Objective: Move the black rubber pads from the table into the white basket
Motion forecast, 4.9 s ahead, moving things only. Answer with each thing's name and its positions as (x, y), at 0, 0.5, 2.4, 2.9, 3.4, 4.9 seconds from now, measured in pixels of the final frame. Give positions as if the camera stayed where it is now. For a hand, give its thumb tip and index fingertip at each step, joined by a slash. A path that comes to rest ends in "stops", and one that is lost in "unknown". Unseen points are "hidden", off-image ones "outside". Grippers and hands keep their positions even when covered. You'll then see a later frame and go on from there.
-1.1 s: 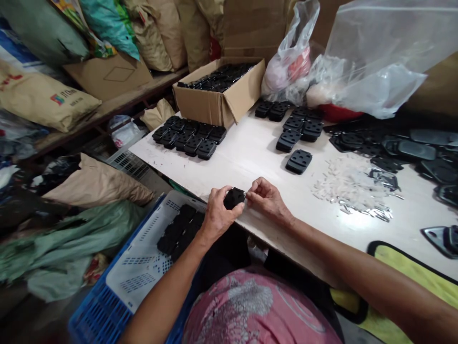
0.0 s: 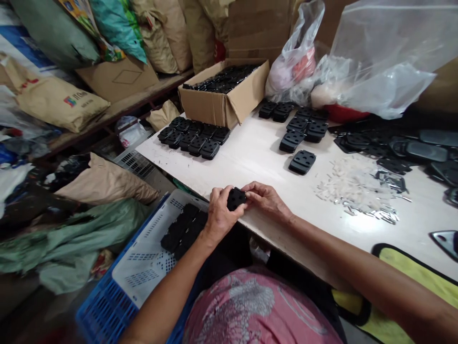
stack of black rubber pads: (236, 199) (226, 204) hidden hidden hidden hidden
stack of black rubber pads: (281, 112) (281, 112) (281, 112) (281, 112) (281, 112) (277, 127)
left hand: (241, 204)/(235, 186) (227, 212)/(220, 194) unknown
right hand: (246, 193)/(244, 192) (234, 198)/(234, 194) (236, 197)/(237, 202) (262, 155)/(259, 156) (288, 92)/(290, 91) (267, 111)/(266, 113)

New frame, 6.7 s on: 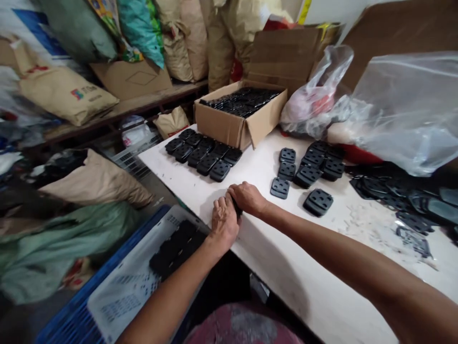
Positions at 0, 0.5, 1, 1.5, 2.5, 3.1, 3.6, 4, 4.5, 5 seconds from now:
stack of black rubber pads: (235, 204) (233, 222) (229, 224) (225, 227) (223, 295) (219, 328) (215, 329) (214, 331) outside (229, 321)
left hand: (235, 214)/(230, 193) (234, 235)/(221, 214) (236, 238)/(217, 212) (229, 237)/(219, 225) (220, 285)/(230, 278) (212, 318)/(226, 294) (204, 309)/(226, 313) (203, 316)/(222, 313) unknown
right hand: (231, 192)/(232, 195) (230, 212)/(226, 205) (231, 212)/(224, 206) (231, 212)/(223, 206) (253, 249)/(210, 257) (250, 266)/(204, 284) (245, 284)/(198, 289) (221, 294)/(200, 310) (194, 316)/(181, 335) (240, 296)/(228, 291)

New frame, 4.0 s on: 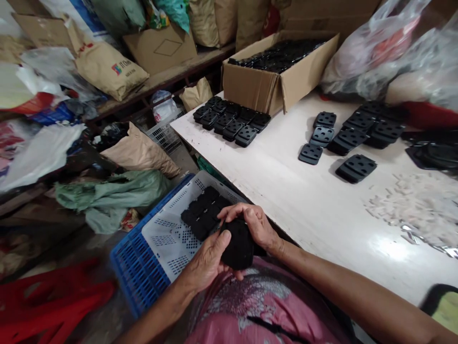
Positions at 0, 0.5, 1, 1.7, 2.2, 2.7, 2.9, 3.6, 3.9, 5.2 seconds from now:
stack of black rubber pads: (237, 244) (219, 261) (247, 245) (349, 254) (345, 260) (334, 259) (331, 258) (312, 249) (308, 247) (286, 280)
small metal pin: hidden hidden hidden hidden hidden hidden (419, 224) (373, 216) (370, 206) (309, 268)
right hand: (247, 209)/(227, 224) (223, 230)/(212, 241) (260, 225)/(249, 227) outside (435, 244)/(421, 237) (434, 237)/(421, 235) (434, 239)/(420, 234) (384, 216)/(385, 222) (372, 210)/(369, 212) (308, 260)/(311, 263)

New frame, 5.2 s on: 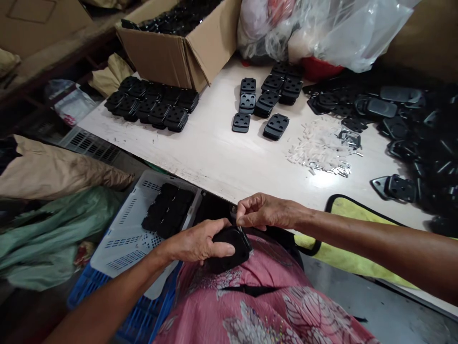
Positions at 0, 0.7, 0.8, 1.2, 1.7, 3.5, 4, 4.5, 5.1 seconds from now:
stack of black rubber pads: (230, 247) (225, 249) (222, 248) (215, 253) (141, 240) (144, 245) (145, 244) (144, 239) (144, 239)
small metal pin: (240, 230) (231, 228) (234, 229) hidden hidden hidden hidden hidden hidden
left hand: (232, 249)/(235, 239) (229, 248)/(232, 238) (227, 248)/(229, 237) (216, 254)/(220, 240) (138, 238)/(145, 232) (141, 243)/(140, 246) (141, 242)/(139, 244) unknown
right hand: (238, 225)/(244, 225) (233, 226)/(237, 230) (230, 233)/(231, 231) (223, 246)/(214, 239) (202, 182)/(204, 184) (211, 180)/(210, 186) (210, 181)/(211, 186) (211, 173)/(214, 183) (278, 169)/(278, 179)

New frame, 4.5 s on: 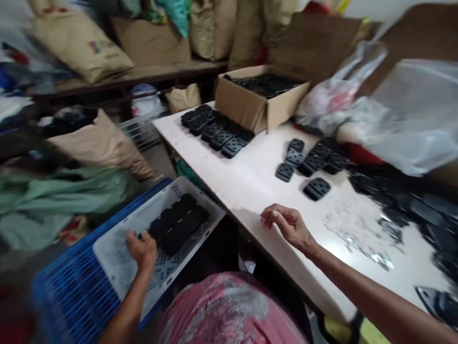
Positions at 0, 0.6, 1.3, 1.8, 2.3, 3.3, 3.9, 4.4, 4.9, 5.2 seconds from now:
stack of black rubber pads: (293, 160) (293, 160) (293, 156) (287, 163) (275, 174) (262, 201) (268, 202) (272, 192) stops
right hand: (271, 209)/(263, 217) (334, 233)/(326, 241) (309, 135)/(306, 129) (285, 139)/(288, 140) (275, 148)/(277, 153) (286, 172)/(281, 179) (291, 216)/(287, 213) (284, 203)/(288, 204) (282, 202)/(288, 206) (290, 197)/(286, 201)

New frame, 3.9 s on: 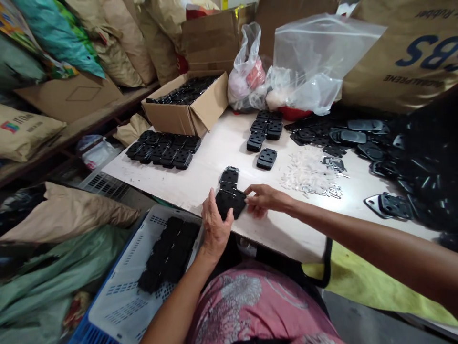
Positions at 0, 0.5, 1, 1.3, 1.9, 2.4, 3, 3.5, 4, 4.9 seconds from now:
stack of black rubber pads: (230, 194) (229, 184) (228, 184) (228, 183) (228, 178) (226, 179) (227, 176) (225, 183) (223, 189) (223, 189)
left hand: (229, 208)/(212, 188) (235, 196)/(220, 177) (235, 197)/(217, 180) (232, 194)/(214, 175) (231, 187)/(219, 164) (235, 186)/(218, 162) (234, 181)/(218, 167) (228, 190)/(216, 175) (230, 197)/(209, 177) (226, 194)/(215, 178)
right hand: (245, 199)/(243, 197) (237, 191)/(238, 190) (234, 190)/(237, 192) (240, 182)/(239, 188) (227, 167)/(225, 169) (225, 168)/(223, 168) (226, 163)/(221, 164) (223, 171)/(218, 172) (234, 167)/(227, 170) unknown

